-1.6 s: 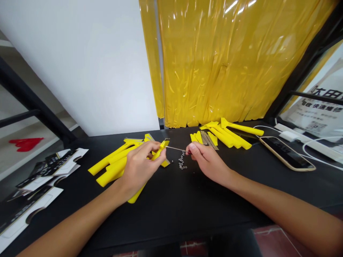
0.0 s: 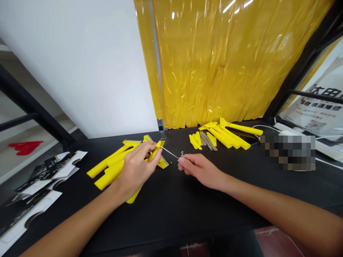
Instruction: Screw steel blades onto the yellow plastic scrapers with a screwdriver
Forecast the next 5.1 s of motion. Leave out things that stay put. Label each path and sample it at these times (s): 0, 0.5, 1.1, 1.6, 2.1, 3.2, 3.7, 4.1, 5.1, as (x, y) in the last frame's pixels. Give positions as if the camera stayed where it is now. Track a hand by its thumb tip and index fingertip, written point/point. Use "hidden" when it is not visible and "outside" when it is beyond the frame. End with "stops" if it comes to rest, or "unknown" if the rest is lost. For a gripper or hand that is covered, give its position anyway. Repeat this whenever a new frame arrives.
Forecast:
small screwdriver: (178, 158) (178, 155) (186, 145) (182, 155) (185, 148) (191, 139) (182, 156) (181, 158) (180, 150)
yellow scraper with steel blade: (145, 173) (145, 171) (140, 155) (140, 160) (142, 160) (156, 182) (160, 190) stops
left hand: (159, 151)/(158, 151) (158, 152)/(158, 152) (153, 143)/(152, 144) (154, 144)/(153, 149) (160, 152)/(159, 145) (176, 159)/(173, 166) (182, 169)/(181, 173) (181, 168)/(182, 173) (182, 172)/(180, 178)
right hand: (179, 159)/(182, 171) (180, 155)/(185, 168) (188, 150)/(189, 154) (182, 160)/(178, 160) (182, 155)/(183, 155) (184, 152)/(185, 147) (180, 161)/(176, 159) (178, 162)/(173, 160) (178, 165)/(181, 156)

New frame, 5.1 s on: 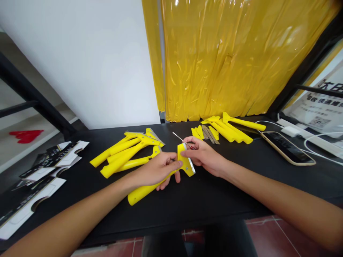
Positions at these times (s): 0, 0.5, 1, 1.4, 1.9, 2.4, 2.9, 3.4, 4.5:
small screwdriver: (183, 141) (183, 140) (195, 128) (188, 143) (191, 133) (190, 141) (185, 148) (186, 140) (186, 147)
yellow scraper with steel blade: (162, 177) (161, 167) (142, 154) (149, 161) (150, 166) (155, 173) (157, 176) (157, 176) (153, 164)
left hand: (185, 162)/(183, 167) (175, 166)/(181, 146) (162, 137)/(162, 142) (167, 139)/(167, 142) (165, 142)/(172, 148) (175, 150)/(180, 157) (177, 152)/(181, 158) (176, 151)/(180, 158) (169, 144)/(172, 149)
right hand: (181, 155)/(184, 146) (183, 149)/(192, 152) (194, 133)/(196, 133) (185, 148)/(184, 149) (186, 141)/(188, 142) (182, 151)/(180, 149) (181, 152)/(179, 156) (181, 150)/(181, 145) (188, 150)/(179, 148)

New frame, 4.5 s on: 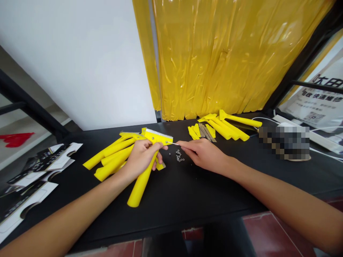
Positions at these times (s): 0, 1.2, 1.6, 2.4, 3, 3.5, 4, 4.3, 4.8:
small screwdriver: (182, 146) (177, 144) (177, 144) (178, 141) (178, 140) (178, 139) (178, 140) (177, 141) (183, 139)
yellow scraper with steel blade: (148, 166) (142, 166) (141, 164) (140, 161) (141, 158) stops
left hand: (164, 144)/(168, 149) (157, 141)/(147, 155) (157, 141)/(149, 152) (155, 138)/(145, 152) (154, 138)/(151, 147) (155, 140)/(151, 142) (157, 145)/(155, 139) (159, 153)/(156, 143) (157, 141)/(158, 141)
right hand: (184, 150)/(176, 148) (181, 149)/(179, 152) (182, 145)/(183, 154) (182, 144)/(183, 147) (185, 138)/(184, 148) (182, 142)/(183, 149) (181, 143)/(182, 147) (181, 143)/(178, 148) (187, 136)/(188, 149)

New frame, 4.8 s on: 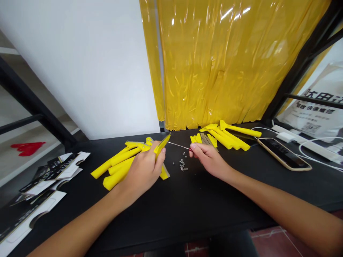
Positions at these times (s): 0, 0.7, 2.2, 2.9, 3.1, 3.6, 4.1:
yellow scraper with steel blade: (147, 166) (148, 165) (137, 181) (133, 175) (130, 173) (124, 175) (122, 177)
pile of yellow bladed scrapers: (120, 163) (120, 163) (125, 163) (120, 158) (115, 162) (111, 163) (109, 165)
yellow plastic scraper handle: hidden (220, 139) (220, 139) (226, 138) (226, 138) (220, 127) (180, 159)
left hand: (164, 150)/(164, 150) (164, 151)/(160, 162) (143, 152)/(137, 150) (145, 178)/(150, 147) (144, 171)/(144, 145) (140, 169)/(137, 146) (173, 148)/(174, 157)
right hand: (191, 146)/(192, 158) (188, 149)/(195, 161) (221, 134)/(226, 136) (222, 135)/(226, 137) (223, 136)/(226, 137) (219, 126)/(217, 132) (182, 157)/(176, 168)

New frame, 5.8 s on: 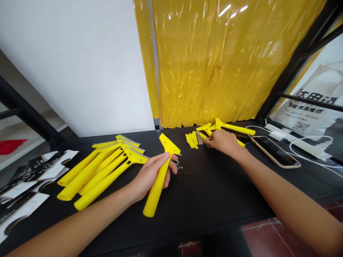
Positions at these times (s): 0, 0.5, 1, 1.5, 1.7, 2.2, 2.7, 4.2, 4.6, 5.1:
steel blade: (200, 139) (200, 140) (200, 142) (201, 145) (201, 145) (204, 147) (203, 147) hidden (205, 150) (203, 142)
left hand: (170, 153)/(178, 159) (171, 153)/(180, 160) (171, 154)/(180, 162) (171, 155)/(180, 162) (171, 156)/(180, 163) (172, 156)/(181, 164) (172, 156)/(181, 164) (173, 156)/(181, 165) (173, 157)/(182, 166) (173, 157)/(175, 166)
right hand: (207, 141)/(212, 142) (201, 146)/(204, 146) (203, 151)/(207, 151) (205, 148)/(207, 147) (204, 148)/(209, 149) (209, 155)/(217, 152) (211, 151)/(216, 150) unknown

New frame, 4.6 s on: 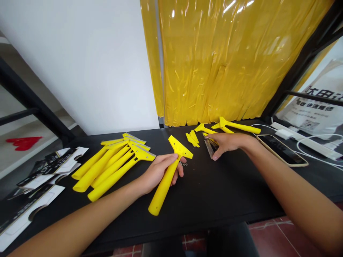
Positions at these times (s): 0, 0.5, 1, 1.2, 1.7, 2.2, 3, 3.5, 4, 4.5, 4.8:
small screwdriver: hidden hidden (202, 135) (195, 139) (192, 144) (191, 148) hidden hidden hidden (193, 145) (193, 148)
yellow plastic scraper handle: (169, 174) (168, 174) (165, 180) (162, 184) (161, 190) (156, 193) (154, 184) (154, 183) (154, 187) stops
steel blade: (209, 148) (207, 140) (195, 154) (192, 161) (185, 163) (181, 164) (171, 152) (173, 153) (176, 157) stops
yellow plastic clamp plate: (195, 136) (195, 136) (195, 136) (195, 136) (195, 136) (195, 136) (194, 136) (197, 137) (181, 145) (183, 151) (181, 155)
left hand: (178, 153)/(186, 162) (178, 154)/(180, 162) (181, 160)/(181, 167) (188, 169)/(185, 173) (187, 165)/(185, 176) (186, 164)/(181, 176) (174, 153)/(169, 167) (176, 154)/(173, 166) (180, 159)/(176, 168) (179, 160)/(178, 169) (177, 159)/(176, 169)
right hand: (215, 159)/(203, 137) (204, 138)/(207, 132) (189, 145)/(183, 143) (185, 155)/(180, 147) (180, 153)/(178, 150) (181, 157)/(182, 159) (190, 141)/(195, 139) (199, 138)/(204, 142) (181, 154)/(188, 154) (181, 152)/(183, 153) (180, 154)/(176, 155)

